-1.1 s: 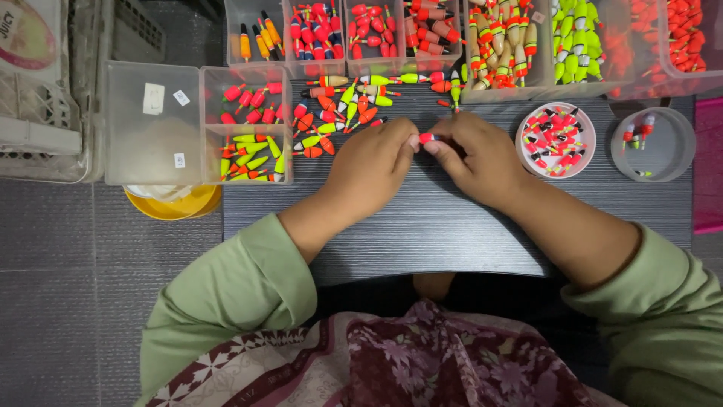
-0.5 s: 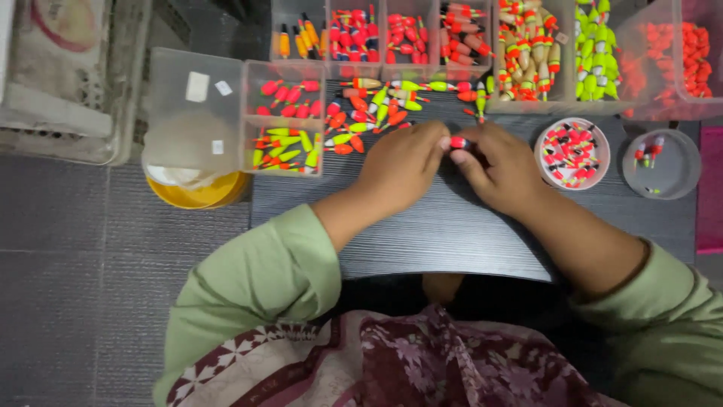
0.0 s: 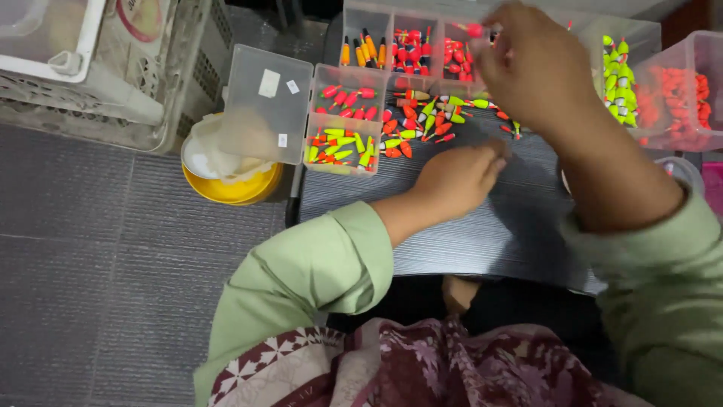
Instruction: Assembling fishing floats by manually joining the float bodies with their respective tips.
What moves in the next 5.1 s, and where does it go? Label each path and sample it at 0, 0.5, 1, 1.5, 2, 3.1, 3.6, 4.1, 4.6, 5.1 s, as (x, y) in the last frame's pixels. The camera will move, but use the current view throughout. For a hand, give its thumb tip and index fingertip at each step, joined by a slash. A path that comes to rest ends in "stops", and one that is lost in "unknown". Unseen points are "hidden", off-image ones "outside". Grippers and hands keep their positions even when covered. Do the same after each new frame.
beige float with orange band: (417, 95) (463, 125) (509, 154) (494, 166) (496, 168) (498, 167) (500, 168) (503, 168) (506, 174) hidden
left hand: (495, 166)/(500, 157) (506, 185)/(504, 176) (501, 150)/(501, 155) (490, 159)/(486, 170) (491, 161)/(486, 177) (491, 157)/(486, 179) (493, 158)/(487, 181) (497, 159)/(489, 181) (505, 176)/(494, 185) (504, 196)/(499, 193)
right hand: (484, 56)/(495, 35) (443, 113)/(450, 107) (510, 168)/(517, 148) (500, 172)/(501, 162) (508, 169)/(502, 163) (507, 172)/(506, 165) (507, 172)/(508, 164) (504, 178)/(513, 162) (551, 153)/(572, 132) (507, 136)/(509, 118)

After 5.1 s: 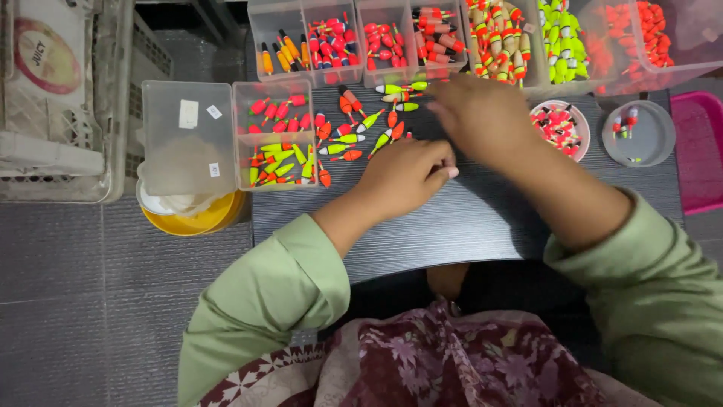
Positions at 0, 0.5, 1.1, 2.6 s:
beige float with orange band: (395, 97) (420, 102) (448, 150) (450, 146)
left hand: (447, 171)/(443, 169) (447, 155)/(437, 155) (446, 159)/(437, 152) (440, 161)/(444, 146)
right hand: (442, 105)/(440, 85) (439, 113)/(445, 105) (462, 152)/(459, 154) (459, 145)/(460, 153)

